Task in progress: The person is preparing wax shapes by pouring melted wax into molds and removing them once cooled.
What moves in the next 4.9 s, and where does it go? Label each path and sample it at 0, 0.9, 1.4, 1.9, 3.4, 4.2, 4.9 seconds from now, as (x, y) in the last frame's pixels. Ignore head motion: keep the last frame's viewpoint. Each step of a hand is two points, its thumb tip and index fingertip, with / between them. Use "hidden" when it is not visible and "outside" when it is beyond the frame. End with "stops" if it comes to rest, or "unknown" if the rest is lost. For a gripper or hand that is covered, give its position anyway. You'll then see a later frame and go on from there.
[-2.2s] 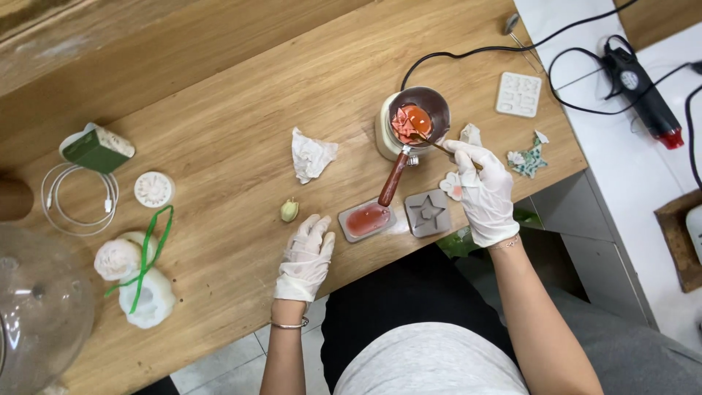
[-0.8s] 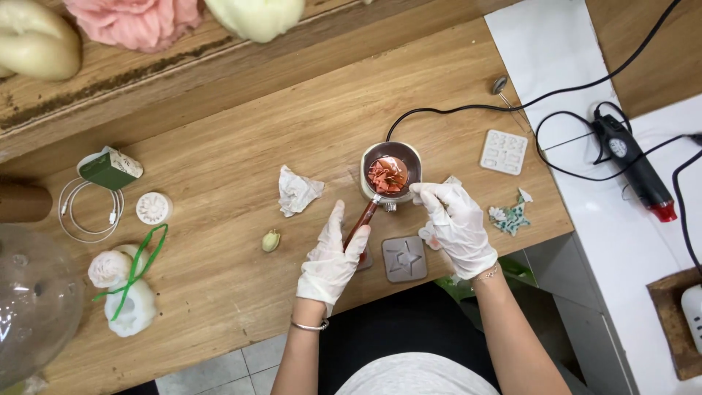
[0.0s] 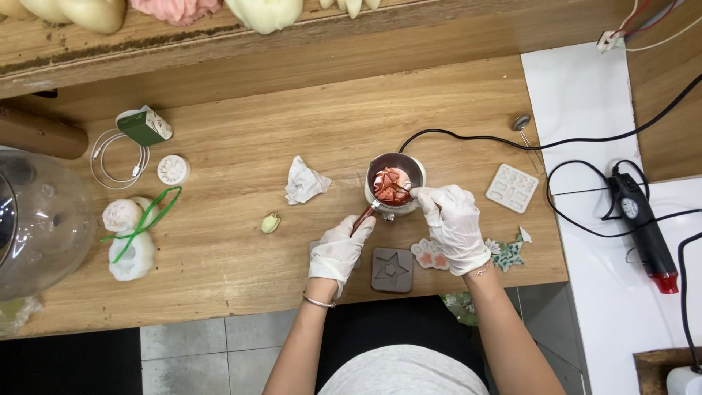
gold stirring spoon: (408, 191) (401, 209) (403, 201) (403, 195) (415, 197) (412, 197) (401, 196)
left hand: (372, 222)/(370, 229) (376, 223)/(362, 229) (378, 223)/(362, 227) (379, 226)/(362, 230) (382, 225)/(366, 228) (379, 224)/(365, 227) (308, 239)/(320, 233)
right hand: (418, 199)/(415, 194) (412, 216)/(407, 210) (418, 210)/(412, 204) (412, 204)/(408, 195) (427, 206)/(420, 199) (423, 209)/(420, 200) (412, 236)/(412, 231)

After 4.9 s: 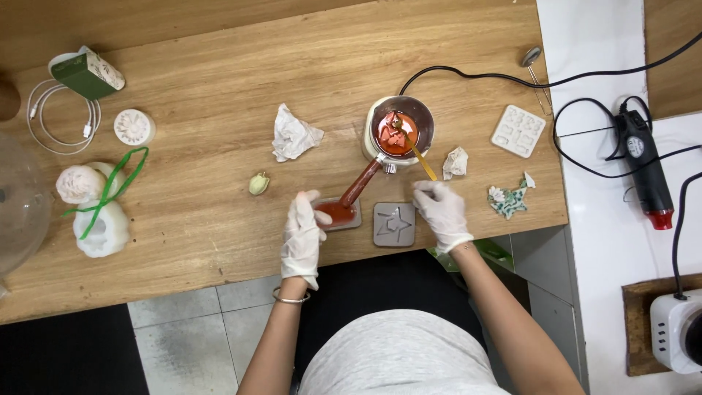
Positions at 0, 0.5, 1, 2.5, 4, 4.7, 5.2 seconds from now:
left hand: (308, 201)/(319, 193) (287, 235)/(308, 231) (296, 226)/(317, 227) (318, 211)/(329, 217) (297, 226)/(309, 229) (304, 222)/(313, 228) (308, 209)/(318, 215)
right hand: (417, 190)/(417, 185) (382, 185)/(387, 181) (410, 181)/(410, 186) (391, 189)/(388, 177) (464, 126)/(465, 120) (392, 194)/(395, 192) (418, 191)/(420, 193)

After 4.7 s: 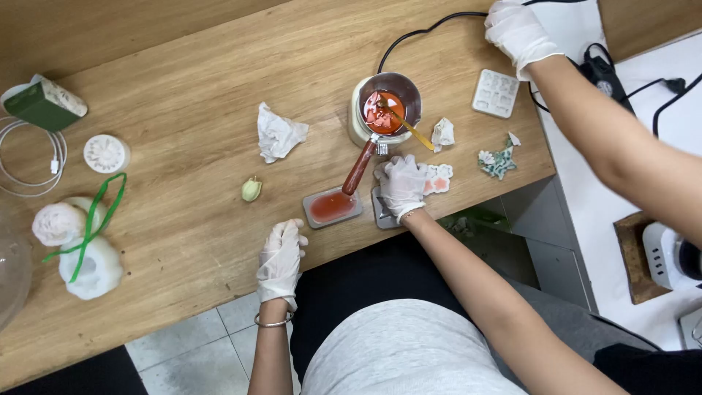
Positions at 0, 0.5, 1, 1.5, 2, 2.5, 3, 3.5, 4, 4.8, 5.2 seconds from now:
gold stirring spoon: (407, 125) (407, 125) (397, 122) (403, 124) (403, 124) (403, 124) (401, 126) (403, 130) (404, 111) (404, 123) (400, 128)
left hand: (293, 222)/(303, 227) (295, 208)/(306, 213) (291, 217)/(301, 221) (300, 222)/(307, 225) (302, 227)/(308, 228) (300, 221)/(307, 222) (312, 216)/(318, 219) (300, 225)/(306, 229) (311, 221)/(317, 223) (306, 220)/(311, 224) (304, 220)/(310, 222)
right hand: (377, 177)/(380, 175) (402, 169)/(404, 171) (413, 103)/(411, 104) (387, 177)/(384, 167) (379, 177)/(380, 176) (425, 156)/(425, 167) (391, 104)/(389, 98) (409, 107)/(407, 92) (398, 108)/(402, 96) (418, 125)/(413, 117) (410, 139)/(405, 127)

